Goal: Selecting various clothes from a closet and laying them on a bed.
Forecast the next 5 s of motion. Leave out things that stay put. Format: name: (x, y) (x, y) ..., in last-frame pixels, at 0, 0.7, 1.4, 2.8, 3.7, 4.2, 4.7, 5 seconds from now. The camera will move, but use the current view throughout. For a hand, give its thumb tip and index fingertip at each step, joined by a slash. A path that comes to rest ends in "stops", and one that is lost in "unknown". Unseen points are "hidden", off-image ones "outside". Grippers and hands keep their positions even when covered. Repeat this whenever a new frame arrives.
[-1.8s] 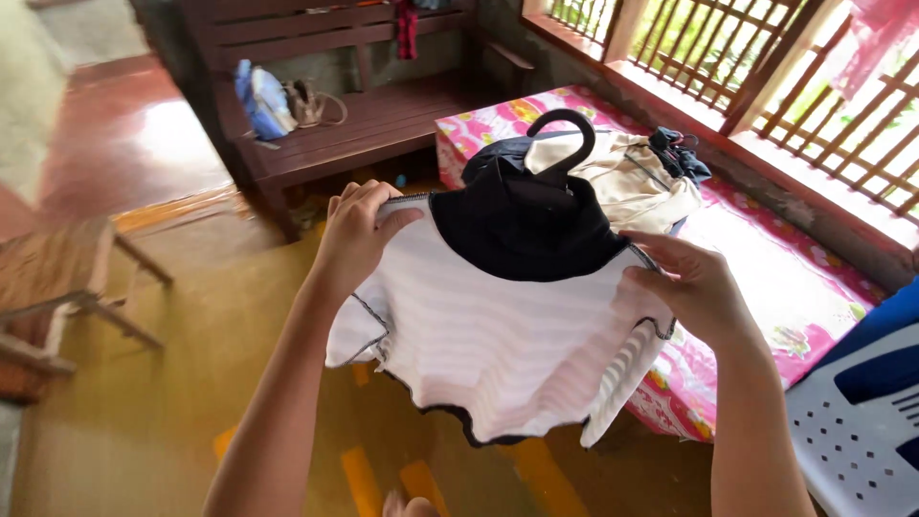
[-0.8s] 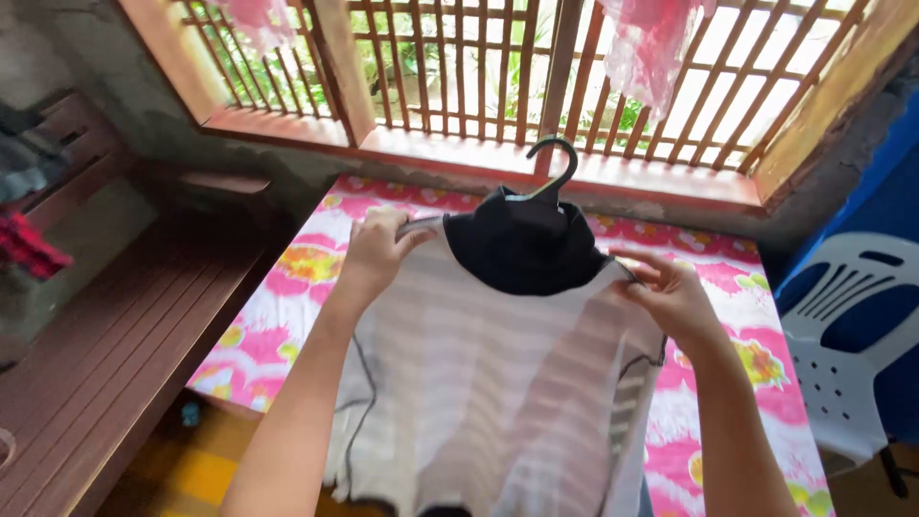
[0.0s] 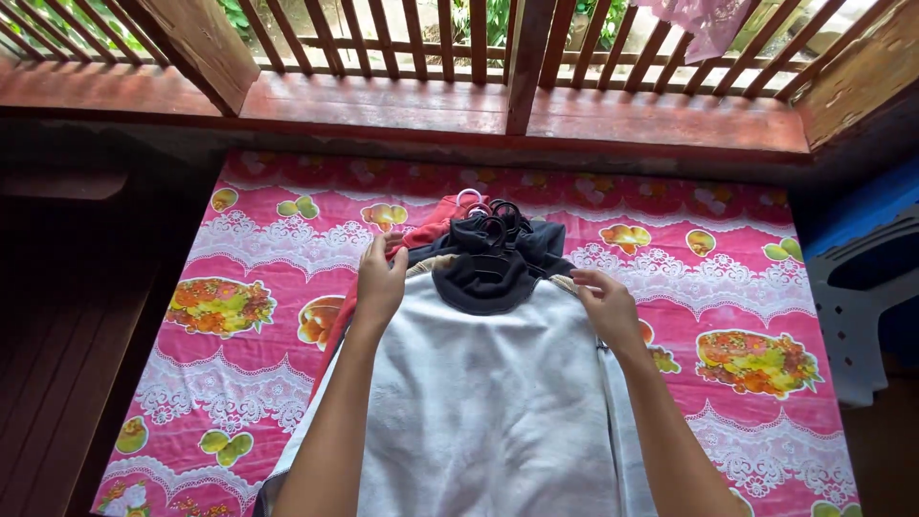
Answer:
white long-sleeve top with black collar on a black hanger: (481, 409) (498, 391) stops
left hand: (403, 247)/(399, 236) (528, 368)/(557, 346) outside unknown
right hand: (580, 288)/(574, 271) (789, 466)/(755, 420) unknown

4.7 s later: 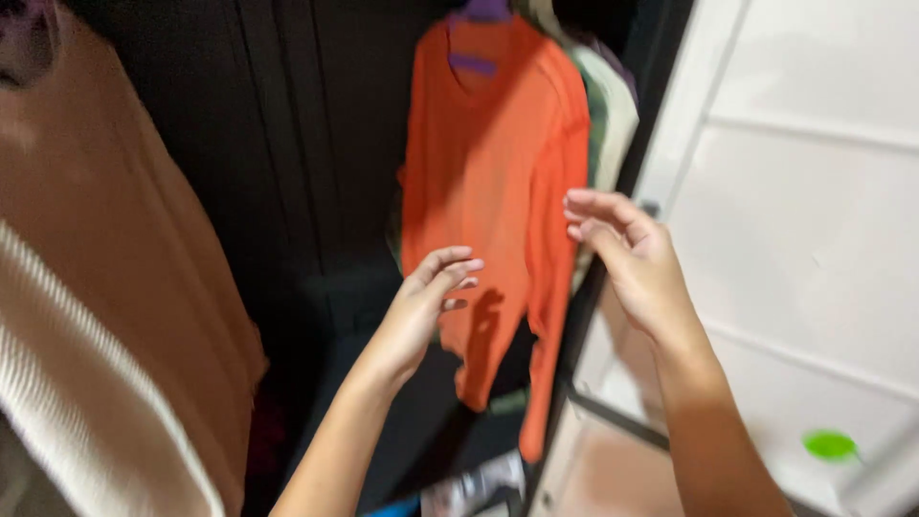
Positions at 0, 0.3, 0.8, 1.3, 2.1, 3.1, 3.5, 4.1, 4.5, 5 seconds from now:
orange long-sleeve shirt on a purple hanger: (491, 201) (491, 201) (553, 212) (546, 200) (568, 240) outside outside hidden hidden hidden
left hand: (458, 268)/(470, 255) (539, 161)/(550, 147) (519, 92)/(520, 97) (520, 73)/(523, 71) (481, 137)/(478, 126) outside unknown
right hand: (586, 223)/(572, 202) (646, 130)/(644, 92) (595, 91)/(594, 46) (596, 78)/(587, 41) (626, 156)/(633, 126) outside outside unknown

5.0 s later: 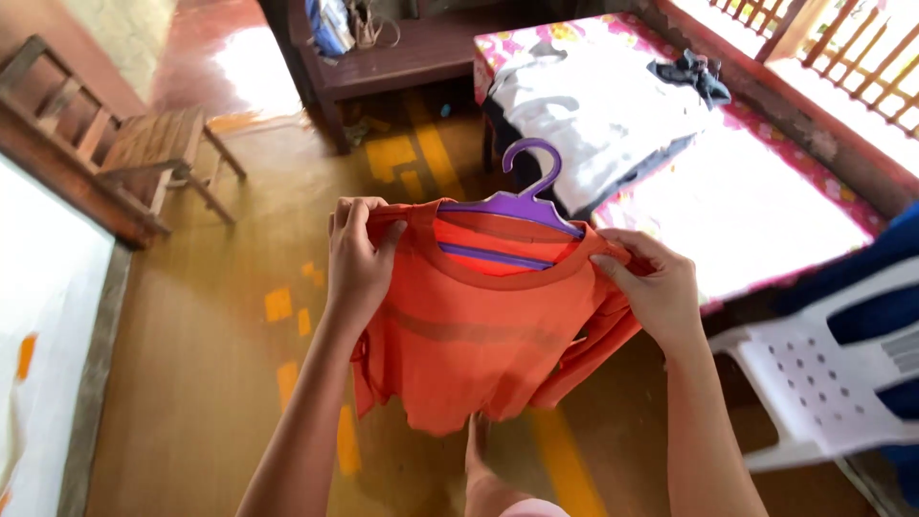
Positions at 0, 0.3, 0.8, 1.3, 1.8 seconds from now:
orange long-sleeve shirt on a purple hanger: (481, 323) (494, 202) (524, 87) (572, 71) (587, 140)
left hand: (400, 221)/(384, 207) (431, 116)/(417, 103) (497, 7)/outside outside (644, 85)/(645, 79)
right hand: (598, 260)/(600, 237) (591, 162)/(596, 144) (613, 73)/(624, 57) (672, 67)/(686, 54) (688, 136)/(702, 133)

